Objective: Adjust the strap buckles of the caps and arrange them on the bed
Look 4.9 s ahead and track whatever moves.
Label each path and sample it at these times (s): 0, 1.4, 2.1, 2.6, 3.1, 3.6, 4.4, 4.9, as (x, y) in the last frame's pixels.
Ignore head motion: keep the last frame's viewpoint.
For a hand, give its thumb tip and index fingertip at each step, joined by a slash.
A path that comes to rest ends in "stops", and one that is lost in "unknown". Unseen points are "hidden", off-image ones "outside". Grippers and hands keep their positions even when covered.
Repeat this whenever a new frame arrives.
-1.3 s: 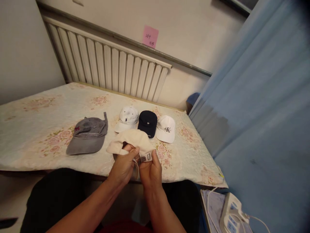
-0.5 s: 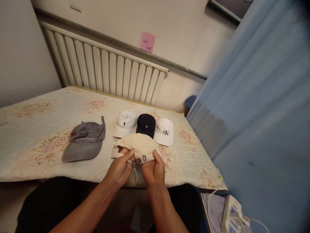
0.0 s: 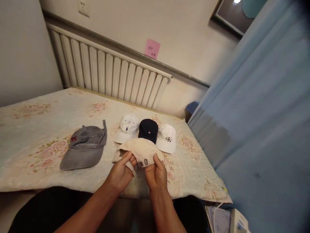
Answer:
beige baseball cap: (139, 152) (145, 160) (148, 162) (148, 164) (149, 165) (148, 165) (148, 164) (150, 163)
left hand: (134, 152)/(136, 150) (149, 164)/(148, 157) (145, 166)/(144, 156) (144, 167)/(144, 159) (146, 168)/(146, 165) (145, 170)/(143, 167) (142, 168)/(144, 166) (138, 174)/(140, 179)
right hand: (155, 153)/(154, 145) (168, 159)/(159, 152) (165, 160)/(159, 152) (164, 162)/(159, 154) (161, 165)/(159, 155) (166, 163)/(158, 155) (156, 169)/(155, 158) (164, 166)/(163, 156)

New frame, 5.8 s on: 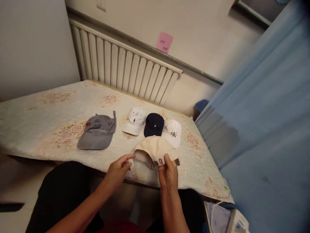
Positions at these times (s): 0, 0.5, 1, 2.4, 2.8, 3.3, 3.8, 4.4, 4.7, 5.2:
beige baseball cap: (154, 151) (155, 151) (157, 151) (153, 153) (153, 152) (150, 150) (146, 150) (138, 145) (135, 145) (133, 145)
left hand: (133, 163)/(136, 157) (130, 163)/(136, 161) (137, 165)/(140, 165) (151, 168)/(149, 175) (150, 158)/(150, 161) (148, 154)/(148, 157) (144, 143)/(145, 145) (138, 135)/(139, 138) (134, 137)/(135, 141) (130, 137)/(131, 142)
right hand: (167, 154)/(169, 146) (166, 153)/(168, 146) (167, 153)/(168, 147) (163, 153)/(163, 148) (160, 154)/(161, 147) (153, 156)/(154, 156) (146, 144)/(146, 148) (142, 141)/(144, 138) (133, 143)/(135, 139) (136, 140)/(137, 143)

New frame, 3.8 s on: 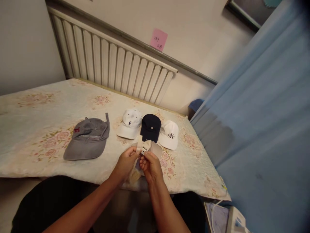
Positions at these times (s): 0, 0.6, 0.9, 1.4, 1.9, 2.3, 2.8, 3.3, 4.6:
beige baseball cap: (145, 159) (135, 153) (132, 152) stops
left hand: (143, 151)/(143, 152) (135, 141)/(136, 144) (130, 144)/(131, 148) (126, 144)/(128, 149) (126, 149)/(125, 155) (127, 152)/(125, 157) stops
right hand: (144, 152)/(144, 155) (140, 148)/(142, 144) (130, 150)/(132, 145) (133, 146)/(134, 149) (138, 142)/(139, 143) stops

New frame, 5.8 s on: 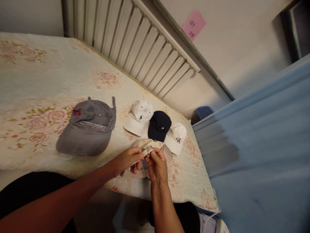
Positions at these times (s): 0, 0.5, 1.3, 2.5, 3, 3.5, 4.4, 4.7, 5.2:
left hand: (146, 154)/(143, 160) (146, 153)/(143, 160) (145, 153)/(142, 159) (143, 152)/(142, 158) (143, 156)/(141, 158) (141, 158)/(139, 154) (141, 153)/(138, 152) (140, 153)/(139, 152) (141, 153)/(142, 151)
right hand: (152, 151)/(153, 151) (150, 152)/(152, 150) (146, 153)/(148, 149) (149, 153)/(151, 150) (146, 154)/(147, 153) (147, 153)/(149, 152) (144, 154)/(145, 154) (147, 152)/(146, 155) (148, 151)/(147, 157)

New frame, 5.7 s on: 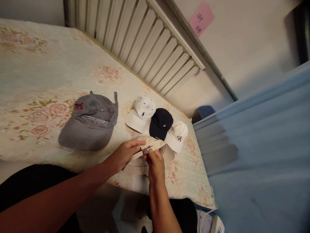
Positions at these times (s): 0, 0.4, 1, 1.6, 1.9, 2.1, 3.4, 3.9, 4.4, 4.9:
left hand: (143, 147)/(146, 144) (142, 147)/(145, 146) (144, 155)/(143, 151) (142, 154)/(142, 151) (141, 154)/(141, 152) (141, 154)/(142, 153) (142, 146)/(141, 149) (143, 161)/(139, 136) (138, 158)/(136, 139) (139, 151)/(142, 145)
right hand: (150, 149)/(147, 151) (151, 150)/(152, 151) (149, 150)/(149, 152) (150, 149)/(150, 152) (152, 148)/(152, 150) (152, 149)/(152, 153) (152, 151)/(153, 154) (156, 149)/(157, 147) (158, 147)/(160, 145) (154, 147)/(156, 150)

